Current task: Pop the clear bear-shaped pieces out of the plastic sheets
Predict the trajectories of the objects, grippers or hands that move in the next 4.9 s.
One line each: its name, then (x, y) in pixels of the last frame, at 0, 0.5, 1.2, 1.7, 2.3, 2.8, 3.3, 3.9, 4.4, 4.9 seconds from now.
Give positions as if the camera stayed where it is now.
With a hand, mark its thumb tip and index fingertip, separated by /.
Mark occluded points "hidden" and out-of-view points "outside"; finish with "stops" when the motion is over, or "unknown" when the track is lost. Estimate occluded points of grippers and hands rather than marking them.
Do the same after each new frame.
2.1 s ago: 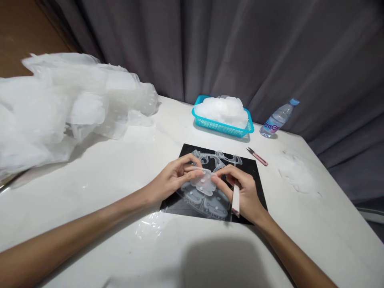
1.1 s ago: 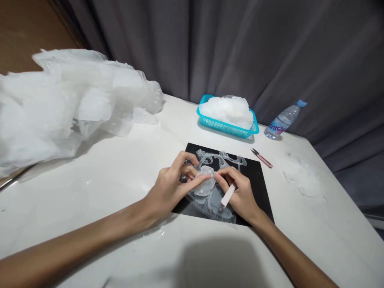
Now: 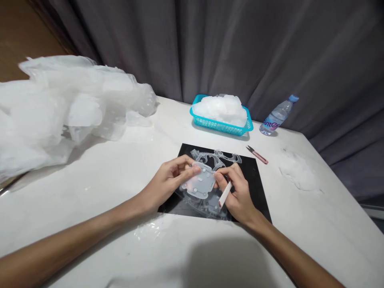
flat white craft knife: (225, 194) (225, 192) (224, 190) (224, 195) (220, 193) (220, 196) (226, 195) (232, 194) (229, 202) (225, 205)
left hand: (203, 168)/(200, 174) (208, 175)/(211, 184) (206, 174)/(211, 179) (201, 169)/(204, 173) (202, 181)/(201, 170) (200, 182)/(199, 167) (203, 173)/(194, 159) (201, 167)/(194, 166) (202, 172)/(195, 170) (205, 179)/(202, 169)
right hand: (218, 176)/(214, 181) (216, 174)/(213, 178) (218, 173)/(211, 172) (215, 176)/(212, 172) (213, 176)/(211, 178) (212, 178)/(211, 184) (216, 176)/(215, 185) (218, 174)/(212, 164) (212, 181)/(209, 176) (209, 184)/(205, 174)

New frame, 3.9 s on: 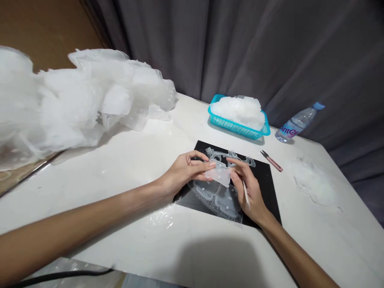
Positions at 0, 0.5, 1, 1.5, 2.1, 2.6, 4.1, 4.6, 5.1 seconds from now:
clear bear-shaped plastic piece: (218, 173) (216, 173) (214, 175) (217, 170) (216, 169) (218, 169) (215, 165) stops
flat white craft knife: (246, 194) (243, 201) (239, 203) (234, 195) (231, 200) (238, 196) (229, 196) (232, 192) (233, 192)
left hand: (217, 163)/(209, 161) (218, 168)/(210, 165) (221, 175)/(217, 165) (220, 171)/(215, 163) (220, 170)/(212, 159) (218, 164)/(218, 163) (216, 158)/(215, 162) (218, 159)/(219, 162) (219, 161)/(220, 161)
right hand: (233, 172)/(227, 161) (227, 178)/(224, 173) (224, 180)/(221, 171) (222, 177)/(226, 162) (220, 181)/(222, 169) (233, 173)/(224, 165) (226, 175)/(223, 163) (228, 173)/(223, 165) (229, 173)/(223, 163)

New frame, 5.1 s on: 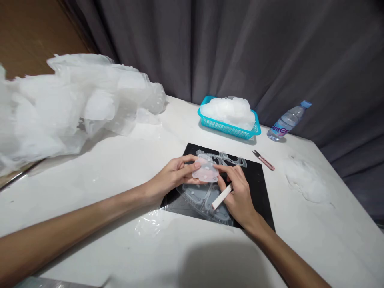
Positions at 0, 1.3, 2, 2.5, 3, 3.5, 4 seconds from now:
clear bear-shaped plastic piece: (206, 169) (255, 118) hidden hidden hidden hidden hidden
clear molded plastic sheet: (211, 187) (209, 181) (213, 177) stops
flat white craft knife: (222, 197) (256, 151) (265, 199) (266, 207) (265, 213) (262, 221) (260, 229)
left hand: (206, 165)/(209, 165) (210, 203)/(217, 188) (220, 231)/(223, 203) (220, 244)/(231, 206) (221, 242)/(233, 207) (221, 243)/(234, 207) (219, 241)/(233, 207)
right hand: (218, 176)/(212, 167) (254, 114)/(253, 110) (238, 190)/(237, 195) (239, 200)/(236, 199) (236, 206)/(232, 207) (234, 211)/(228, 209) (236, 210)/(228, 209)

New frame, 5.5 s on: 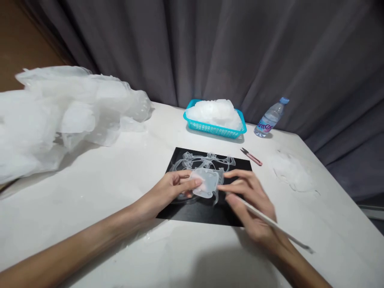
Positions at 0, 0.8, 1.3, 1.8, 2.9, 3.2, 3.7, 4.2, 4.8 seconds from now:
clear bear-shaped plastic piece: (205, 182) (205, 184) (199, 195) (199, 202) (207, 204) (205, 198) (206, 196) (206, 200) (198, 184)
clear molded plastic sheet: (199, 171) (203, 171) (201, 174) (199, 175) (207, 175) (208, 175) (207, 175) (208, 174) (222, 172)
flat white craft knife: (270, 222) (232, 212) (253, 195) (222, 190) (224, 176) (227, 180) (236, 189) (229, 178) (244, 167)
left hand: (206, 181)/(203, 187) (209, 187)/(207, 183) (202, 196)/(204, 192) (204, 191)/(204, 194) (196, 207)/(207, 206) (201, 199)/(195, 203) (199, 197)/(199, 196) (203, 202)/(204, 208) (193, 174)/(191, 180)
right hand: (233, 197)/(219, 189) (218, 190)/(219, 195) (236, 178)/(234, 179) (203, 182)/(205, 186) (214, 172)/(218, 178) (214, 174)/(215, 183) (213, 189)/(215, 193) (221, 178)/(221, 182) (242, 162)/(239, 157)

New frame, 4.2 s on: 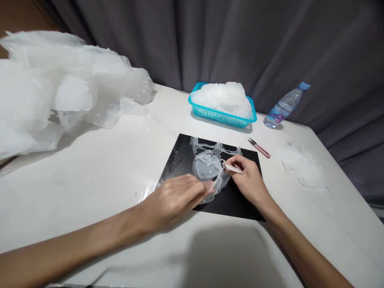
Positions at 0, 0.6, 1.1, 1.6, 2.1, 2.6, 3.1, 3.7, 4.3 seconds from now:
clear bear-shaped plastic piece: (209, 190) (202, 173) (201, 173) (201, 176) (203, 175) (201, 182) (199, 182) (198, 180) (200, 172)
clear molded plastic sheet: (213, 163) (226, 162) (218, 161) (285, 159) (297, 160) stops
flat white craft knife: (233, 169) (250, 158) (232, 178) (309, 155) (225, 203) (227, 204) (226, 207) (225, 204) (260, 156)
left hand: (206, 191)/(207, 198) (196, 161)/(193, 168) (195, 160)/(197, 164) (194, 163)/(197, 166) (197, 165)/(201, 168) (201, 179)/(200, 176) (199, 182)/(201, 179) (199, 182)/(205, 179) (190, 148)/(203, 162)
right hand: (225, 168)/(225, 172) (249, 152)/(246, 147) (228, 165)/(227, 166) (306, 148)/(310, 157) (215, 178)/(212, 175) (212, 178)/(209, 168) (215, 179)/(212, 180) (213, 180)/(209, 181) (263, 152)/(261, 150)

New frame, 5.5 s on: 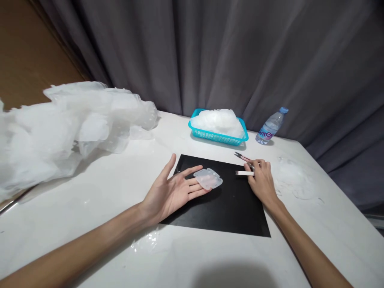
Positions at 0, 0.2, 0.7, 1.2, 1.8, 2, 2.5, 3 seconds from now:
clear bear-shaped plastic piece: (208, 178) (207, 175) (191, 115) hidden hidden hidden hidden hidden
flat white craft knife: (245, 173) (244, 172) (239, 171) stops
left hand: (179, 152)/(204, 166) (183, 153)/(204, 166) (203, 114)/(198, 110) (211, 114)/(203, 109) (218, 108)/(214, 100) (221, 116)/(219, 109) (221, 109)/(218, 101) (210, 115)/(207, 109)

